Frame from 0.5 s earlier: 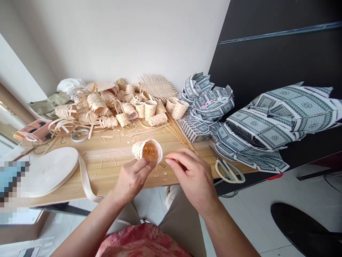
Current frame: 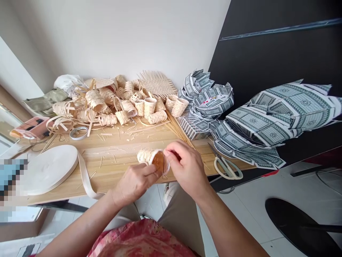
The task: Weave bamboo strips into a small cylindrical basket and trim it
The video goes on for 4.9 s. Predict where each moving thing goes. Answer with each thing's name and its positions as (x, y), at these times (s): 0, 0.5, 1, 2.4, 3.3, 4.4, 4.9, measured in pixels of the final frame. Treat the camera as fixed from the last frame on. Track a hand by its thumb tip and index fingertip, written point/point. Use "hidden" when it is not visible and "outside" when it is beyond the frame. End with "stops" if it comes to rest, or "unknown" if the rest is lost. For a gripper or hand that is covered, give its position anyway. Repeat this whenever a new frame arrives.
small woven bamboo basket: (153, 160) (162, 172) (167, 178) (155, 156) (168, 181) (167, 180) (167, 176)
needle with thread: (168, 149) (173, 142) (191, 144) (164, 165) hidden hidden hidden
left hand: (155, 174)/(161, 175) (162, 165)/(161, 168) (163, 164)/(161, 167) (152, 175)/(155, 176) (165, 174)/(168, 177) (165, 178)/(170, 183) (163, 176)/(169, 184)
right hand: (167, 151)/(167, 160) (173, 145)/(171, 147) (194, 139)/(198, 140) (177, 159)/(174, 171) (174, 165)/(174, 174) (167, 171)/(171, 174) (174, 167)/(179, 180)

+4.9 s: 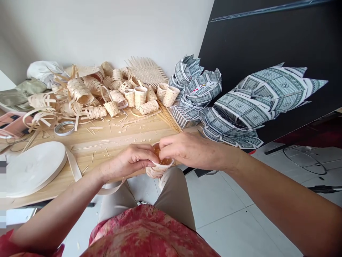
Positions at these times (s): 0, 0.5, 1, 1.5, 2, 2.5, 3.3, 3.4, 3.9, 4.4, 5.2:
small woven bamboo basket: (159, 163) (159, 162) (157, 163) (150, 150) (150, 142) (148, 135) (147, 140) (147, 140) (144, 137) (143, 137) (137, 136)
needle with thread: hidden hidden hidden hidden (150, 154) (157, 148) (146, 146) stops
left hand: (155, 164)/(162, 170) (155, 166)/(161, 171) (154, 162)/(157, 165) (149, 153)/(152, 156) (149, 149)/(151, 153) (149, 148)/(155, 147) (139, 140)/(137, 140) (139, 141)/(138, 141) (142, 143)/(140, 144) (142, 144)/(141, 145) (140, 147)/(143, 147)
right hand: (166, 154)/(171, 167) (161, 155)/(164, 164) (158, 156)/(158, 163) (156, 142)/(154, 148) (151, 164)/(150, 172) (161, 145)/(159, 146) (158, 145)/(148, 149) (156, 143)/(146, 147) (154, 142)/(146, 150) (154, 143)/(146, 151) (156, 145)/(148, 154)

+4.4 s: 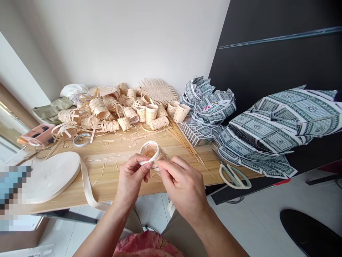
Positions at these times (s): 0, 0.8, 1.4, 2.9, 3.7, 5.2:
small woven bamboo basket: (153, 155) (148, 153) (145, 152) (159, 174) (154, 168) (186, 182)
needle with thread: (156, 162) (156, 164) (159, 167) (175, 141) (181, 140) hidden
white ribbon strip: (87, 187) (87, 186) (87, 186) (86, 189) (86, 188) (105, 201)
left hand: (152, 163)/(151, 163) (150, 165)/(153, 166) (146, 167)/(153, 164) (160, 172)/(162, 174) (158, 168)/(160, 173) (172, 172)/(169, 161)
right hand: (165, 163)/(156, 170) (166, 165)/(158, 174) (163, 170)/(161, 176) (174, 145)/(176, 147) (181, 144)/(184, 147) (189, 169)/(192, 177)

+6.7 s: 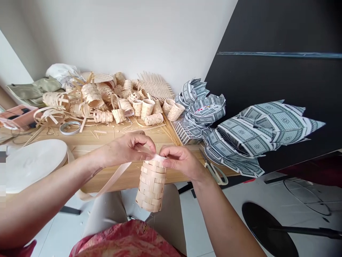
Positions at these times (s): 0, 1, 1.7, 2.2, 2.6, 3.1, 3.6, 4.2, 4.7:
small woven bamboo basket: (152, 183) (158, 192) (147, 181) (144, 167) (140, 161) (141, 162) (140, 162) (140, 162) (146, 162)
white ribbon strip: (111, 181) (120, 177) (113, 176) (112, 176) (87, 164) (90, 164) (90, 164) (91, 165) (96, 164)
left hand: (152, 157)/(155, 156) (156, 157)/(149, 163) (142, 157)/(139, 161) (142, 161)/(142, 161) (138, 163)/(136, 166) (138, 167)/(140, 169) (141, 170)/(143, 169) (141, 171)/(142, 172) (140, 173)/(145, 175)
right hand: (160, 162)/(161, 163) (164, 164)/(162, 166) (153, 159)/(152, 162) (148, 159)/(146, 166) (143, 164)/(141, 169) (144, 168)/(141, 167) (142, 168)/(143, 173) (141, 169)/(143, 172) (161, 163)/(156, 155)

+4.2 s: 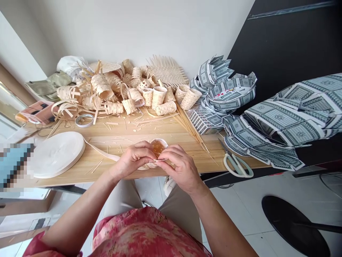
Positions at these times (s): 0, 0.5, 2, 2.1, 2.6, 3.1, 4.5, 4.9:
small woven bamboo basket: (156, 153) (161, 153) (152, 147) (152, 147) (160, 163) (167, 166) (170, 153) (175, 146)
needle with thread: hidden (174, 150) (163, 152) (163, 152) hidden hidden hidden (177, 147)
white ribbon strip: (107, 155) (111, 155) (106, 153) (105, 153) (101, 153) (103, 155) (112, 153) (120, 152)
left hand: (157, 161)/(158, 162) (156, 163)/(160, 165) (150, 165)/(153, 166) (150, 166)/(153, 166) (161, 163)/(165, 167) (164, 164)/(171, 170) (169, 144)/(164, 147) (180, 146)/(174, 150)
right hand: (156, 160)/(159, 162) (179, 153)/(174, 144) (170, 156)/(168, 166) (170, 156)/(168, 166) (170, 153)/(167, 162) (172, 156)/(173, 164) (170, 146)/(165, 151) (183, 147)/(175, 148)

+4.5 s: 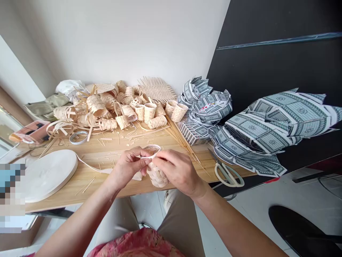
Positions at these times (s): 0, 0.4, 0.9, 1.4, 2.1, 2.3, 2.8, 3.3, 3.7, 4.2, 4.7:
small woven bamboo basket: (157, 168) (160, 161) (153, 152) (142, 146) (155, 157) (156, 157) (155, 158) (148, 151) (152, 154) stops
needle with thread: hidden (161, 161) (167, 160) (179, 161) (157, 159) (156, 158) (156, 158) (157, 160) (163, 167) (161, 166) hidden
white ribbon strip: (102, 171) (109, 169) (109, 170) (103, 169) (103, 170) (103, 170) (105, 169) (106, 169) (108, 170) stops
left hand: (154, 159)/(152, 161) (163, 161)/(160, 164) (156, 160)/(159, 163) (143, 156)/(148, 157) (148, 157)/(147, 155) (149, 158)/(148, 157) (150, 159)/(150, 158) (149, 162)/(153, 162) (153, 168)/(160, 167) (151, 167)/(158, 165) (156, 174)/(162, 174)
right hand: (155, 161)/(152, 166) (166, 162)/(160, 163) (174, 158)/(171, 158) (175, 164)/(177, 167) (165, 159)/(156, 163) (167, 161)/(153, 157) (168, 161)/(154, 159) (169, 162)/(158, 167) (169, 165)/(165, 173) (166, 165)/(163, 171) (165, 161)/(164, 168)

